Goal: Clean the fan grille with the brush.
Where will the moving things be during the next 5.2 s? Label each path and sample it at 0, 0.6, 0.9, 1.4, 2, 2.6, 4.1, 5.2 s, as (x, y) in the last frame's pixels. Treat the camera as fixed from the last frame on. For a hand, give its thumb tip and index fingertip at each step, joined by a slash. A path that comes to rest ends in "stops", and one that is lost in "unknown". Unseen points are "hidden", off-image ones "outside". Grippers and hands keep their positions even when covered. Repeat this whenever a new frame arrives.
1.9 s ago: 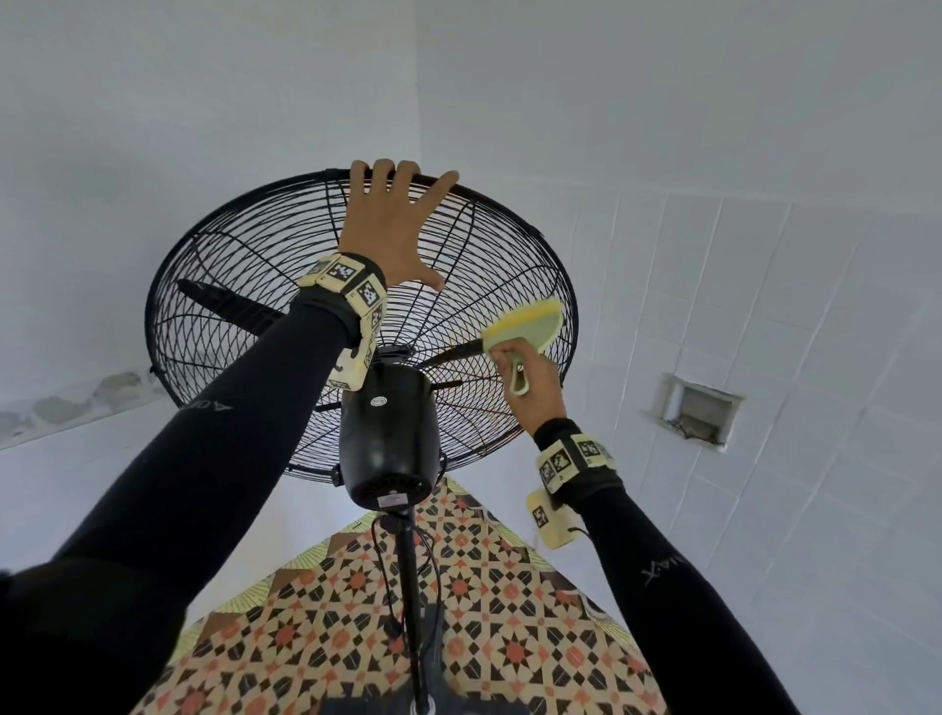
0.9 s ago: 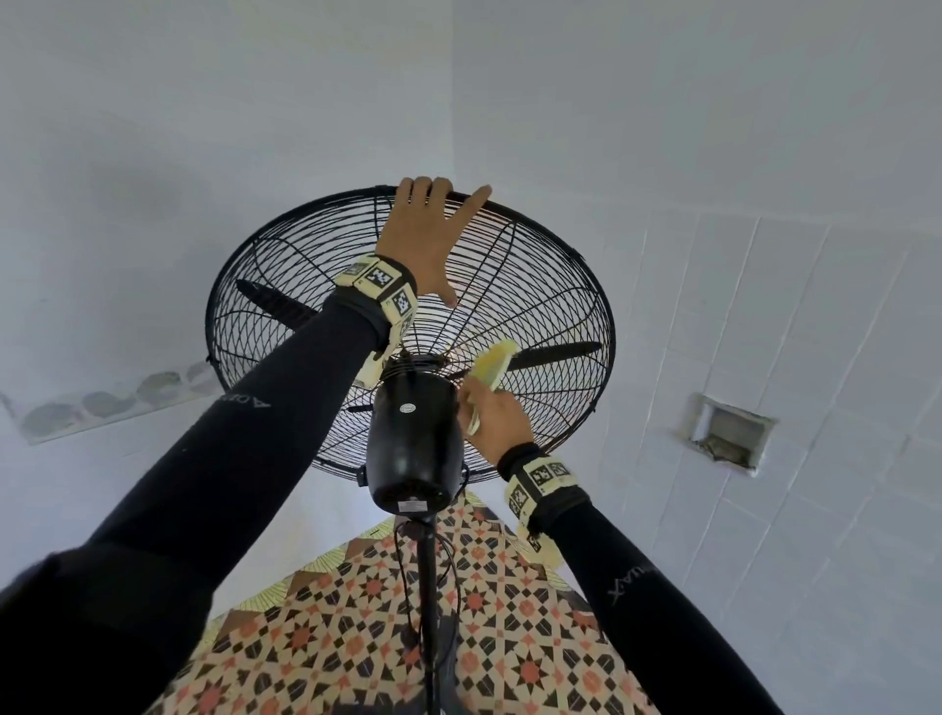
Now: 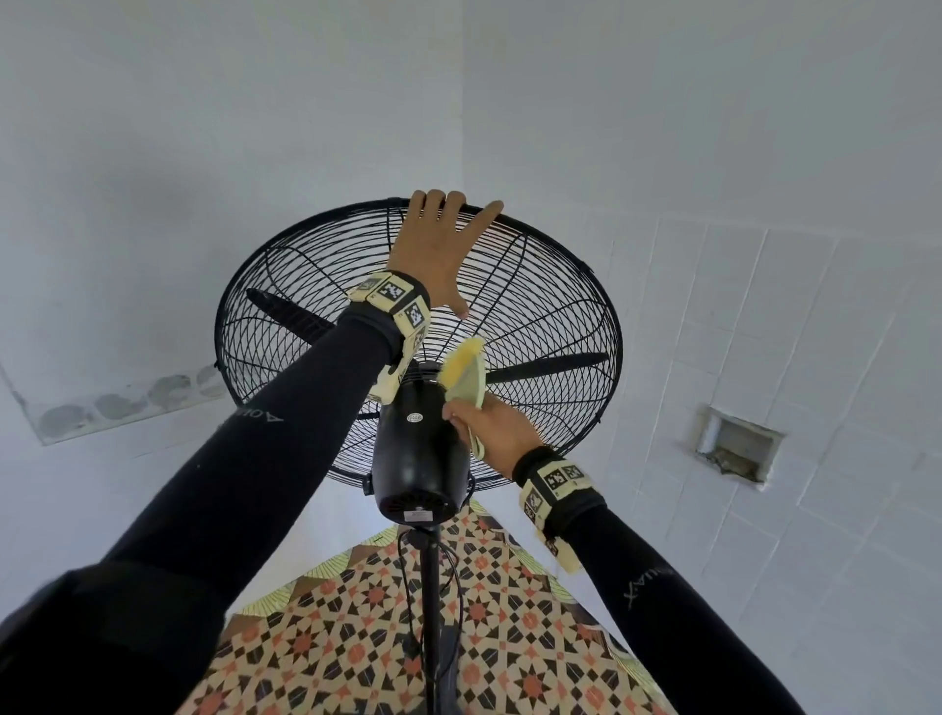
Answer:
green hand brush with yellow bristles: (465, 374) (503, 373) (495, 359) (521, 367) (500, 320) (540, 345) (518, 279) (560, 268)
left hand: (468, 314)/(490, 200) (465, 315)/(485, 199) (466, 315)/(487, 201) (466, 316)/(486, 200) (465, 316)/(486, 201) (462, 315)/(479, 202) (460, 315)/(477, 203) (509, 318)/(500, 220)
right hand: (452, 430)/(461, 431) (475, 416)/(482, 405) (470, 402)/(481, 391) (483, 389)/(494, 389) (464, 367)/(472, 352) (481, 371)/(500, 353) (485, 325)/(500, 285) (577, 277)/(597, 230)

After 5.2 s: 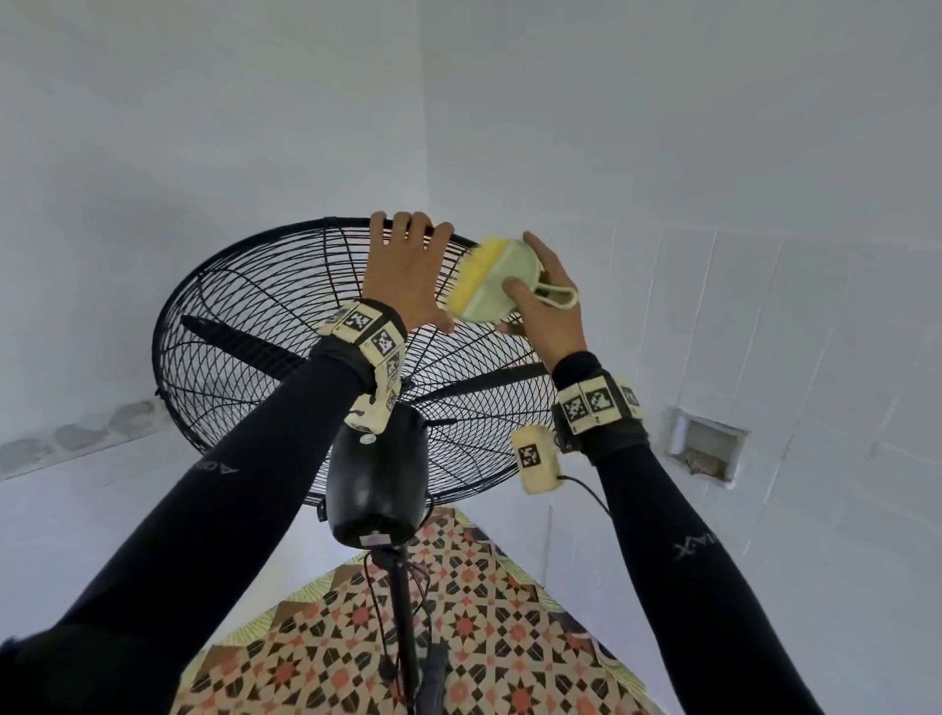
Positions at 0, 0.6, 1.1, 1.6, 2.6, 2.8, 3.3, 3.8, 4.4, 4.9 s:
green hand brush with yellow bristles: (496, 280) (465, 250) (503, 268) (542, 308) (473, 223) (466, 273) (462, 247) (434, 346) (447, 319) (431, 319)
black pedestal fan: (377, 404) (375, 400) (368, 399) (365, 401) (342, 397) (335, 399) (331, 401) (325, 404) stops
left hand: (454, 331)/(438, 234) (430, 334)/(427, 228) (427, 332)/(421, 230) (427, 331)/(422, 228) (384, 318)/(368, 209) (380, 317)/(364, 207) (378, 326)/(363, 208) (351, 333)/(343, 209) stops
right hand: (513, 288)/(530, 240) (490, 276)/(476, 243) (522, 305)/(508, 262) (533, 344)/(538, 302) (486, 209)/(503, 174) (480, 221)/(471, 219) (480, 240)/(495, 206) (450, 304)/(449, 316) (462, 332)/(490, 268) (444, 342)/(479, 290)

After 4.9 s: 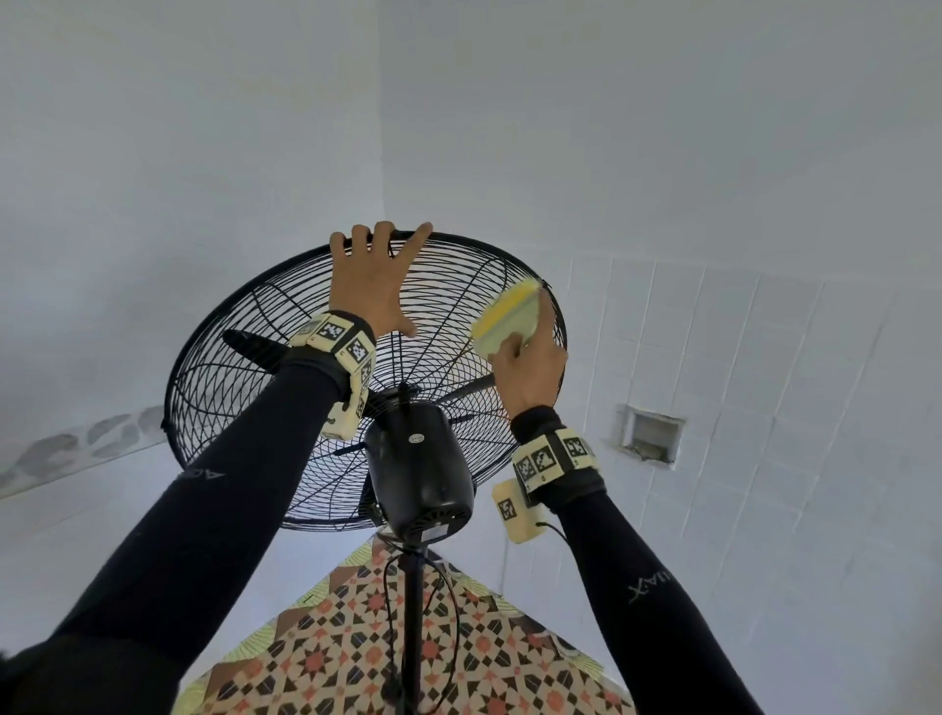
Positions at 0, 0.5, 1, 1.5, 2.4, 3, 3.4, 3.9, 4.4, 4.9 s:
green hand brush with yellow bristles: (508, 318) (499, 321) (453, 383) (476, 355) (484, 337) (423, 368) (418, 393) (421, 388) (457, 378) (467, 371)
black pedestal fan: (391, 404) (391, 402) (392, 404) (394, 403) (395, 401) (391, 405) (394, 409) (406, 407) (416, 401) (408, 411)
left hand: (417, 336)/(421, 224) (416, 335)/(420, 224) (414, 335)/(416, 223) (414, 336)/(414, 223) (415, 335)/(417, 223) (396, 337)/(376, 226) (385, 338)/(376, 226) (385, 343)/(369, 227) (389, 340)/(373, 215) (404, 342)/(394, 220)
right hand: (521, 338)/(550, 294) (509, 342)/(537, 298) (459, 398)/(471, 385) (480, 373)/(490, 367) (486, 359)/(498, 346) (434, 382)/(442, 389) (442, 396)/(440, 382) (459, 402)/(453, 382) (474, 412)/(479, 391) (487, 389)/(490, 382)

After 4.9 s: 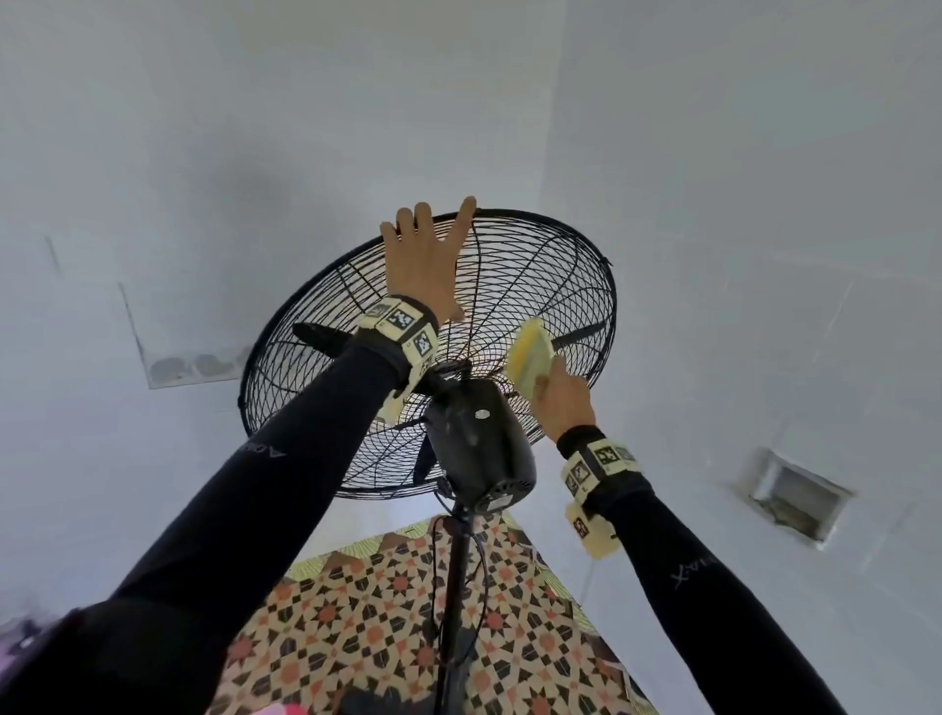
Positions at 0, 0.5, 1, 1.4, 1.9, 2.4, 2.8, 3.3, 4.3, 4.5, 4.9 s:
green hand brush with yellow bristles: (530, 358) (514, 350) (484, 354) (478, 357) (505, 333) (548, 331) (551, 326) (543, 316) (548, 290) (553, 286) (578, 259)
left hand: (462, 316)/(465, 196) (465, 319)/(468, 198) (459, 321)/(430, 215) (462, 321)/(435, 219) stops
right hand: (545, 381)/(554, 375) (507, 370)/(513, 372) (480, 386)/(490, 380) (482, 383)/(484, 387) (513, 357)/(511, 363) (544, 353)/(543, 361) (550, 345)/(548, 357) (536, 342)/(534, 351) (556, 310)/(554, 319) (553, 309)/(555, 305) (577, 284)/(587, 276)

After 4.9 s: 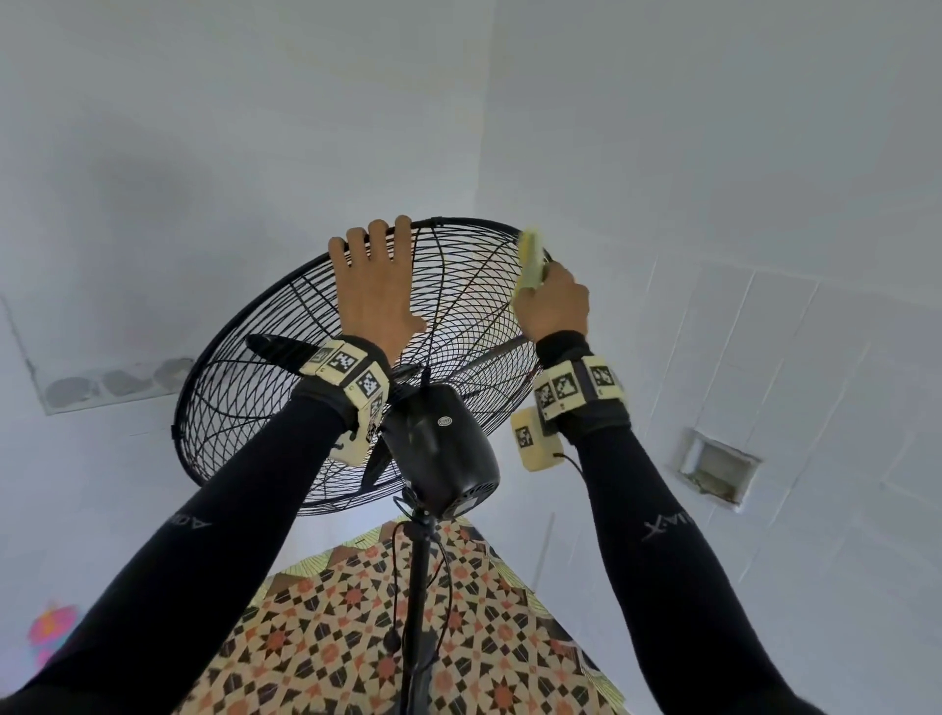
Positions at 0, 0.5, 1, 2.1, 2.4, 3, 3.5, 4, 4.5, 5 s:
green hand brush with yellow bristles: (530, 262) (531, 272) (522, 256) (463, 227) (490, 214) (505, 221) (493, 176) (459, 252) (457, 308) (467, 301)
left hand: (422, 330)/(392, 228) (427, 323)/(393, 226) (450, 300)/(394, 235) (439, 310)/(395, 233) (437, 310)/(391, 232) (440, 312)/(395, 233) (433, 315)/(397, 231) (421, 317)/(392, 232) (406, 325)/(390, 227) (409, 323)/(394, 229)
right hand: (530, 286)/(538, 278) (529, 290)/(539, 295) (537, 261)/(535, 284) (500, 206)/(497, 221) (502, 203)/(505, 208) (534, 201)/(529, 197) (509, 169)/(523, 129) (462, 225)/(462, 210) (458, 336)/(460, 300) (462, 335)/(462, 325)

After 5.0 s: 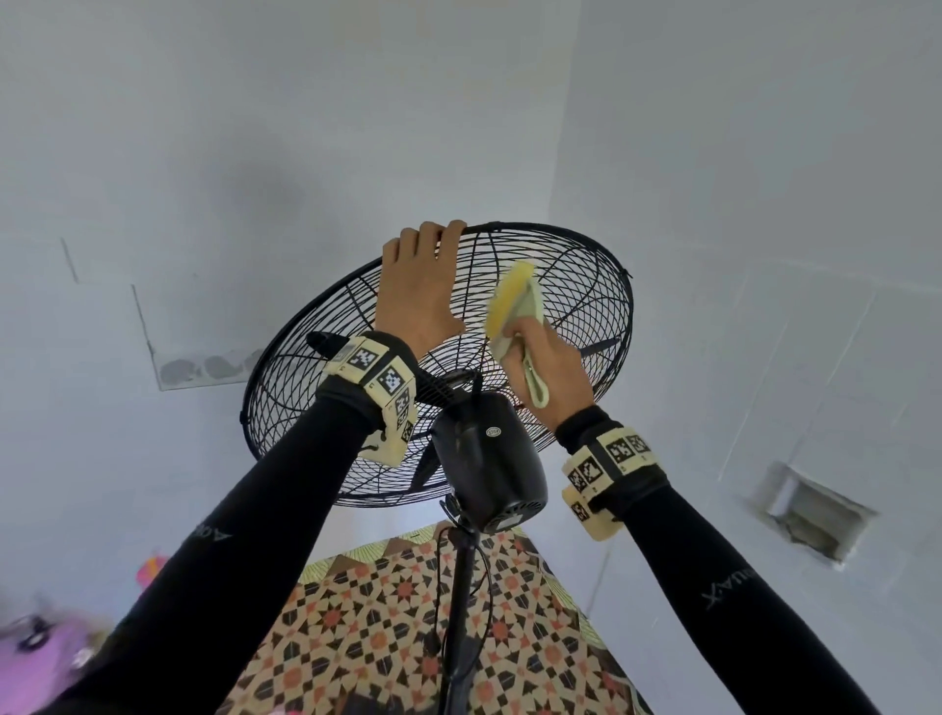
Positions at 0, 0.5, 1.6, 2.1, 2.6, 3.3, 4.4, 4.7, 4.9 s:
green hand brush with yellow bristles: (517, 310) (512, 331) (515, 358) (539, 271) (497, 366) (585, 222) (553, 218) (590, 251) (594, 251)
black pedestal fan: (456, 395) (463, 392) (490, 392) (495, 393) (493, 396) (475, 385) (505, 418) (510, 416) (506, 425)
left hand: (459, 329)/(449, 233) (459, 329)/(448, 233) (459, 329)/(442, 230) (460, 329)/(443, 229) (460, 331)/(444, 229) (463, 330)/(415, 269) (622, 361)/(509, 297) (641, 311)/(501, 287) (604, 318)/(489, 269)
right hand: (509, 345)/(510, 334) (513, 369)/(518, 362) (524, 393)/(529, 387) (534, 317)/(543, 314) (506, 403)/(509, 388) (600, 217)/(619, 234) (540, 195)/(584, 200) (597, 230)/(621, 240) (616, 232)/(631, 236)

